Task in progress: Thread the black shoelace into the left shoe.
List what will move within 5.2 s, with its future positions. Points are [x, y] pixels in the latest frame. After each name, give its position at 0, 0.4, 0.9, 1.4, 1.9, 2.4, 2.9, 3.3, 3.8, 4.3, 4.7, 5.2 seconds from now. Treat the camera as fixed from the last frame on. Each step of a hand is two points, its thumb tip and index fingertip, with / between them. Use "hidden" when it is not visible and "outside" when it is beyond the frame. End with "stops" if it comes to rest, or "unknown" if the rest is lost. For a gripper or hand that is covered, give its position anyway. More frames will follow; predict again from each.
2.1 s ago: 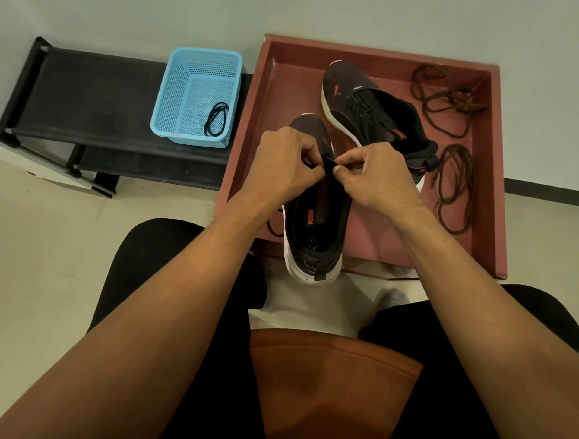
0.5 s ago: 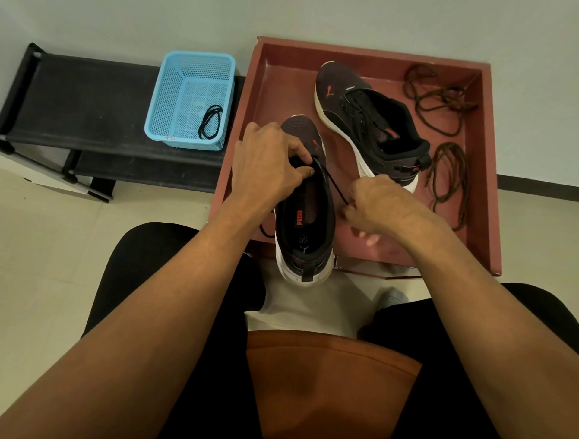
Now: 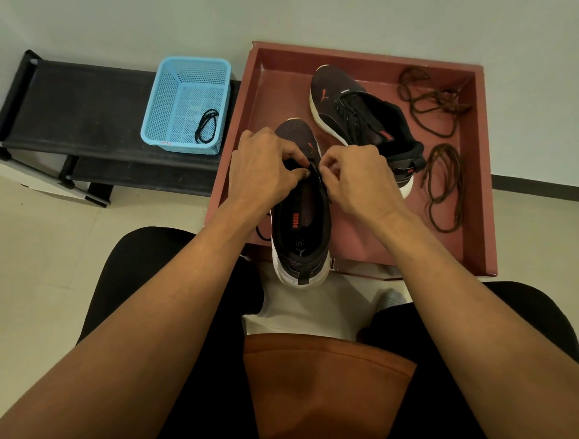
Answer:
black shoelace: [317, 169] [327, 178] [328, 186] [324, 176] [331, 151] [333, 111] [345, 195] [305, 169] [293, 173] [296, 166] stops
left hand: [311, 167]/[307, 158] [308, 165]/[305, 156] [310, 167]/[306, 158] [311, 166]/[308, 157] [323, 149]/[322, 140] [313, 126]/[296, 154] [311, 144]/[302, 149] [300, 181]/[276, 179] [282, 177]/[282, 177] [288, 172]/[291, 170] [289, 172]/[292, 171] [288, 167]/[291, 172]
right hand: [323, 168]/[323, 168] [332, 184]/[331, 177] [355, 217]/[357, 198] [329, 183]/[329, 181] [336, 149]/[337, 158] [400, 82]/[390, 114] [363, 117]/[381, 118] [309, 157]/[312, 156] [299, 171]/[297, 168] [301, 159]/[303, 158] [298, 168]/[299, 166] [299, 170]/[303, 158]

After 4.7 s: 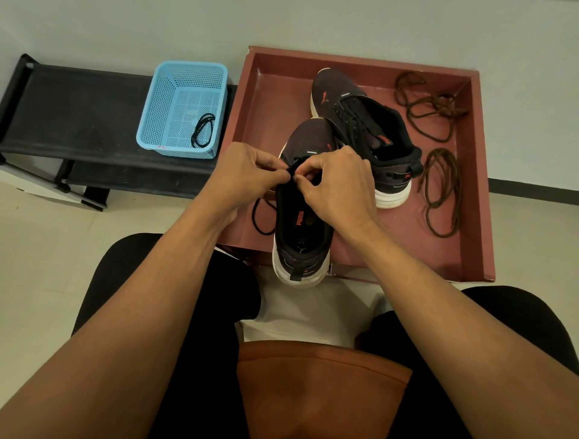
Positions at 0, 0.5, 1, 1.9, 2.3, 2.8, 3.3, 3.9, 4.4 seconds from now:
black shoelace: [292, 174] [293, 171] [282, 171] [290, 172] [272, 172] [279, 179] [278, 172] [283, 141] [290, 162]
left hand: [285, 177]/[288, 176] [284, 173]/[287, 177] [272, 170]/[263, 176] [289, 173]/[286, 179] [272, 191]/[267, 187] [284, 182]/[276, 183] [281, 173]/[276, 174] [282, 108]/[293, 117] [274, 149]/[271, 154]
right hand: [294, 173]/[295, 171] [295, 175]/[300, 163] [301, 176]/[304, 159] [302, 177]/[304, 159] [303, 177]/[303, 160] [314, 172]/[304, 156] [317, 172]/[311, 155] [284, 171]/[284, 162] [317, 133]/[316, 154]

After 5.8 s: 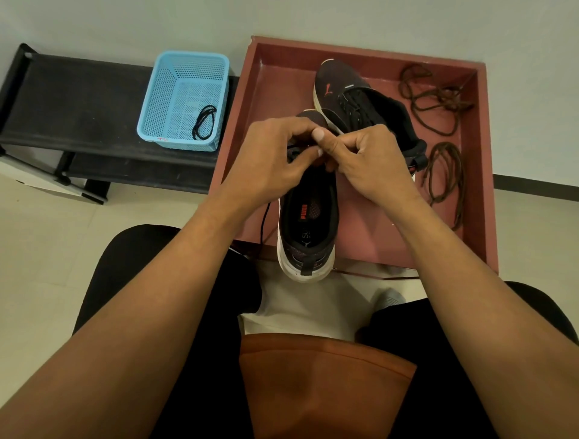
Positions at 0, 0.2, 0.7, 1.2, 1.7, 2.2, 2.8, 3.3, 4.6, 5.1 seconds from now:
black shoelace: [308, 145] [310, 146] [315, 152] [321, 164] [321, 167] [327, 176] [328, 180] [327, 179] [345, 147] [363, 160]
left hand: [320, 146]/[325, 140] [311, 138]/[313, 135] [315, 152]/[310, 148] [319, 163]/[317, 161] [315, 166]/[314, 159] [311, 170]/[310, 157] [312, 168]/[305, 155] [311, 169]/[290, 138] [305, 153]/[288, 155] [297, 137]/[284, 161]
right hand: [318, 127]/[322, 165] [320, 127]/[319, 154] [313, 165]/[333, 165] [329, 168]/[327, 165] [330, 169]/[325, 169] [350, 195]/[351, 199] [339, 192]/[339, 191] [324, 173]/[326, 169] [382, 93]/[369, 110] [376, 91]/[386, 100]

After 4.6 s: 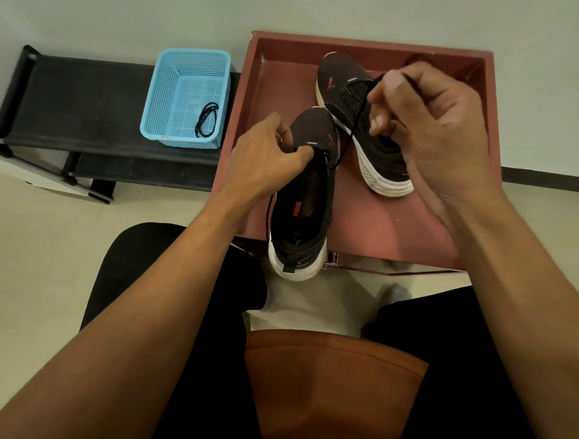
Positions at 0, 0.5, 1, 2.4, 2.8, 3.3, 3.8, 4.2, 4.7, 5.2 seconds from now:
black shoelace: [348, 141] [367, 154] [306, 158] [294, 167] [286, 170] [281, 179] [287, 178] [290, 173] [279, 184] [281, 186]
left hand: [308, 149]/[291, 150] [299, 133]/[287, 157] [299, 178]/[287, 175] [292, 168]/[285, 175] [284, 167]/[284, 175] [265, 182]/[258, 185] [283, 177]/[279, 180] [291, 179]/[290, 165] [265, 207]/[263, 198] [280, 184]/[280, 186]
right hand: [386, 85]/[372, 103] [380, 83]/[390, 92] [328, 160]/[315, 153] [296, 165]/[297, 162] [290, 173]/[294, 166] [295, 177]/[301, 167] stops

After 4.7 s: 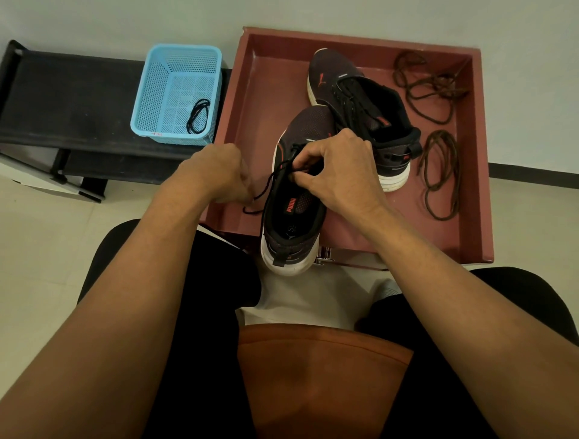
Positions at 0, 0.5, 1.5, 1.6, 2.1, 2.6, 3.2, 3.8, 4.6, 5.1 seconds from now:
black Puma sneaker: [296, 192] [295, 191] [296, 191] [295, 191] [296, 192] [296, 194] [299, 192] [299, 192] [297, 189] [297, 178]
black shoelace: [271, 179] [273, 181] [271, 189] [270, 184] [272, 155] [278, 146] [279, 140] [296, 133] [313, 155] [317, 155]
left hand: [257, 202]/[255, 193] [272, 179]/[272, 180] [266, 192]/[269, 192] [269, 182]/[268, 180] [268, 120]/[259, 141] [280, 91]/[289, 114] [279, 95]/[301, 109] [301, 119]/[299, 107] [311, 153]/[308, 148] [313, 152]/[310, 150]
right hand: [288, 172]/[293, 164] [289, 173]/[294, 164] [293, 174]/[293, 164] [294, 174]/[294, 164] [292, 166]/[294, 152] [277, 161]/[281, 155] [297, 141]/[294, 146] [322, 125]/[319, 135] [318, 180]/[324, 171] [326, 167]/[324, 156]

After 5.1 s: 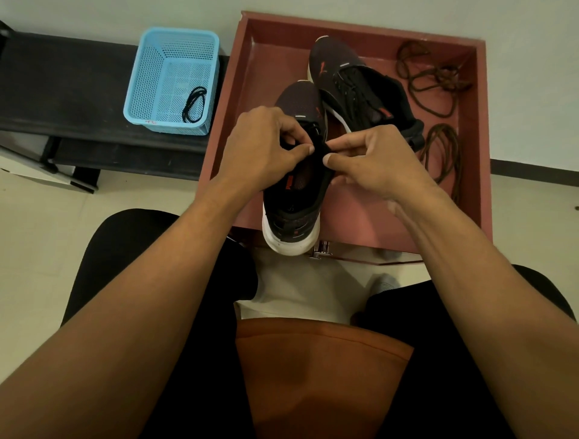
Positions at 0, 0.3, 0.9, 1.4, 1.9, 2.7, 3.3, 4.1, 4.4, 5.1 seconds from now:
black shoelace: [317, 147] [318, 148] [320, 147] [319, 159] [312, 141] [314, 147] [309, 144] [304, 137] [317, 142] [280, 148]
left hand: [312, 144]/[310, 142] [314, 145]/[312, 143] [315, 145]/[312, 138] [304, 150]/[306, 136] [296, 149]/[252, 119] [295, 148]/[257, 165] [283, 120]/[266, 139] [275, 117]/[258, 138] [292, 156]/[271, 155] [265, 156]/[267, 153]
right hand: [326, 159]/[324, 147] [327, 160]/[323, 149] [329, 151]/[322, 152] [334, 194]/[339, 198] [319, 151]/[320, 148] [320, 152]/[320, 155] [329, 158]/[329, 164] [335, 108]/[342, 140] [354, 82]/[362, 103] [288, 148]/[293, 142]

